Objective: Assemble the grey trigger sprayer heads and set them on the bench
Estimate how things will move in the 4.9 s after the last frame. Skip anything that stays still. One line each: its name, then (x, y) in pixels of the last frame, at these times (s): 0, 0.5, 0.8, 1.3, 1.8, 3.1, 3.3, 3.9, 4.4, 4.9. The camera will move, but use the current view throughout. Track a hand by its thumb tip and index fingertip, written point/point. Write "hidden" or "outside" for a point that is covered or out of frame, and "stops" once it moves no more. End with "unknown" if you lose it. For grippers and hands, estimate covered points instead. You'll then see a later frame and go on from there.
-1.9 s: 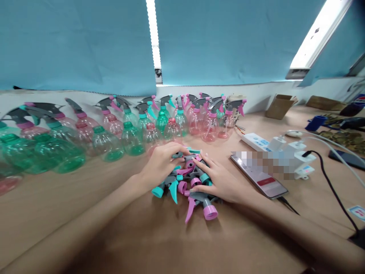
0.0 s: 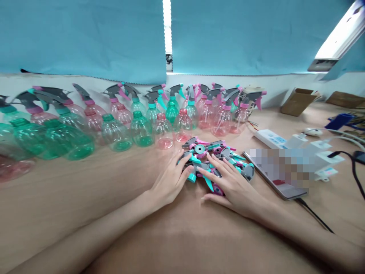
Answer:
pile of pink and teal sprayer heads: (216, 162) (217, 161) (217, 158) (213, 163) (213, 161) (223, 160) stops
grey and teal trigger sprayer head: (188, 161) (167, 167) (167, 168) (171, 177) (174, 192) (146, 204) (148, 204) (148, 208) stops
white ring gasket: hidden hidden hidden hidden (171, 189) (146, 202) (148, 203) (151, 209) (152, 216) (153, 207)
left hand: (191, 167)/(192, 155) (165, 186)/(169, 170) (163, 180)/(173, 168) (177, 188)/(180, 175) (176, 196)/(174, 183) (154, 210)/(149, 197) (157, 212)/(152, 199) (156, 215)/(153, 203) (158, 214)/(155, 203) (160, 216)/(156, 200)
right hand: (205, 197)/(198, 170) (200, 191)/(204, 163) (195, 179)/(201, 155) (205, 160)/(208, 158) (205, 167)/(216, 150) (148, 202)/(146, 217) (150, 201)/(149, 218) (155, 210)/(157, 216) (158, 219)/(158, 222) (156, 208)/(159, 215)

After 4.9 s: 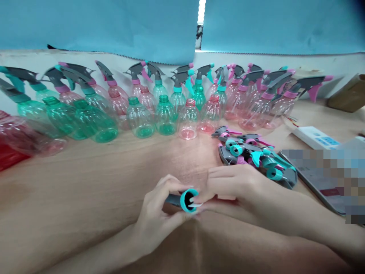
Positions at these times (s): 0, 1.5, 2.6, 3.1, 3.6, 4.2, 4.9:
grey and teal trigger sprayer head: (186, 201) (186, 203) (189, 210) (187, 208) (141, 207) (82, 191) (64, 185)
white ring gasket: (195, 204) (191, 202) (193, 210) (191, 209) (130, 213) (68, 205) (71, 197)
left hand: (196, 212)/(192, 194) (202, 218)/(192, 197) (204, 225)/(192, 207) (199, 218)/(196, 198) (139, 211)/(139, 200) (81, 208)/(77, 191) (109, 193)/(110, 177)
right hand: (201, 207)/(202, 214) (203, 210)/(204, 218) (199, 217)/(201, 220) (201, 214)/(197, 218) (164, 238)/(151, 232) (139, 239)/(136, 235) (177, 225)/(176, 223)

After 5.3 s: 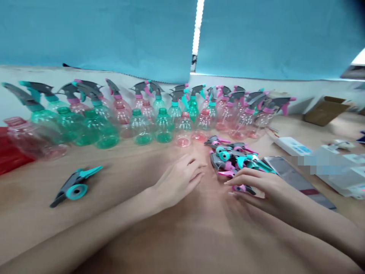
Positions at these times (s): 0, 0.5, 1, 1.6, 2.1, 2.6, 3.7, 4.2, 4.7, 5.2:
grey and teal trigger sprayer head: (222, 158) (224, 154) (228, 162) (182, 199) (157, 201) (164, 209) (161, 204) (164, 204) (163, 203) (162, 199)
white ring gasket: hidden hidden (236, 157) (178, 190) (153, 202) (159, 209) (162, 204) (163, 200) (164, 199) (164, 196)
left hand: (201, 174)/(205, 169) (230, 157)/(227, 150) (239, 164)/(240, 148) (174, 202)/(181, 185) (159, 208)/(162, 190) (160, 210)/(166, 194) (157, 207)/(162, 195) (159, 209)/(163, 199) (158, 206)/(163, 195) (161, 205)/(162, 193)
right hand: (236, 193)/(227, 190) (261, 178)/(253, 174) (242, 173)/(239, 158) (178, 204)/(175, 196) (156, 211)/(157, 192) (167, 206)/(171, 214) (182, 213)/(175, 220) (174, 207)/(171, 204) (175, 203)/(172, 217) (176, 204)/(179, 221)

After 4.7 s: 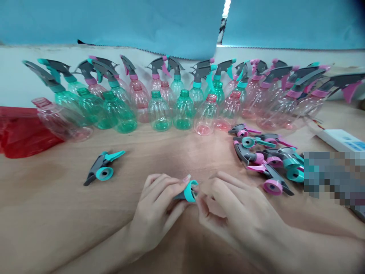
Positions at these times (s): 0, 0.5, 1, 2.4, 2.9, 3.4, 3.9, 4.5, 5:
grey and teal trigger sprayer head: (188, 193) (187, 189) (185, 190) (186, 200) (188, 201) (188, 203) (187, 195) (187, 203) (157, 193)
white ring gasket: (194, 191) (196, 190) (190, 192) (190, 199) (190, 197) (189, 198) (187, 196) (190, 202) (147, 199)
left hand: (187, 197)/(192, 186) (189, 196)/(191, 184) (186, 193)/(188, 175) (191, 202)/(197, 190) (190, 206)/(199, 184) (189, 206)/(197, 180) (183, 201)/(194, 179) (186, 203)/(194, 188) (153, 198)/(158, 184)
right hand: (207, 197)/(206, 212) (209, 197)/(217, 219) (203, 189)/(229, 177) (201, 201)/(195, 208) (201, 202)/(197, 210) (198, 202)/(187, 208) (199, 199)/(196, 203) (196, 203)/(196, 203) (197, 224)/(185, 216)

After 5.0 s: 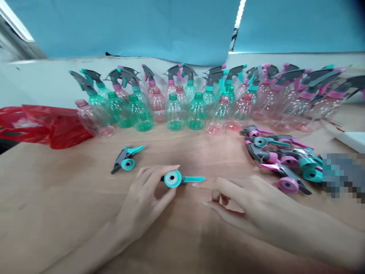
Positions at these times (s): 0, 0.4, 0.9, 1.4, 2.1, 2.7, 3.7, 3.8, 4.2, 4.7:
grey and teal trigger sprayer head: (176, 180) (108, 153) (119, 170) (112, 187) (126, 172) stops
grey and teal trigger sprayer head: (266, 142) (266, 142) (266, 142) (266, 142) (266, 142) (269, 136) (218, 177) (214, 176) (207, 178) (205, 177)
white ring gasket: (172, 178) (107, 154) (113, 174) (120, 195) (129, 179) stops
white ring gasket: (261, 142) (261, 142) (261, 142) (261, 142) (261, 142) hidden (222, 183) (219, 182) (212, 181) (210, 180)
left hand: (173, 183)/(178, 170) (114, 159)/(109, 150) (134, 173)/(133, 161) (123, 205)/(122, 183) (213, 176)/(218, 166) (261, 138)/(271, 143) (226, 189)/(234, 177) (225, 190)/(230, 176) (215, 186)/(221, 168) (214, 184)/(219, 165)
right hand: (215, 204)/(204, 196) (198, 206)/(188, 201) (200, 208)/(191, 207) (181, 214)/(174, 192) (257, 188)/(246, 188) (292, 181)/(281, 181) (249, 196)/(241, 196) (238, 199)/(231, 200) (228, 183)/(235, 196) (221, 183)/(214, 191)

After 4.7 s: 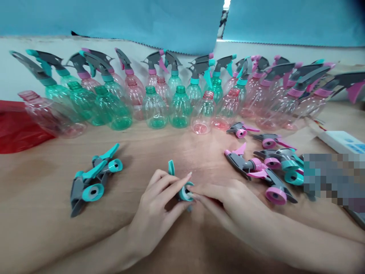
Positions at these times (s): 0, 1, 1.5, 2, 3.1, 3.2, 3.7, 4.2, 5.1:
grey and teal trigger sprayer head: (182, 188) (184, 189) (184, 190) (185, 192) (188, 194) (187, 194) (185, 189) (186, 191) (188, 191)
white ring gasket: (188, 192) (189, 193) (189, 194) (190, 196) (195, 201) (194, 205) (194, 199) (193, 198) (193, 196)
left hand: (190, 198)/(196, 176) (190, 198)/(198, 177) (190, 197)/(198, 179) (187, 197)/(195, 187) (196, 208)/(199, 198) (192, 203)/(197, 195) (190, 200)/(197, 187) (196, 205)/(198, 192) (195, 203)/(199, 186)
right hand: (198, 198)/(190, 206) (197, 207)/(189, 192) (200, 205)/(191, 189) (198, 206)/(191, 198) (198, 200)/(202, 204) (200, 204)/(201, 208) (199, 209)/(200, 206) (196, 203)/(200, 196) (202, 198)/(196, 197)

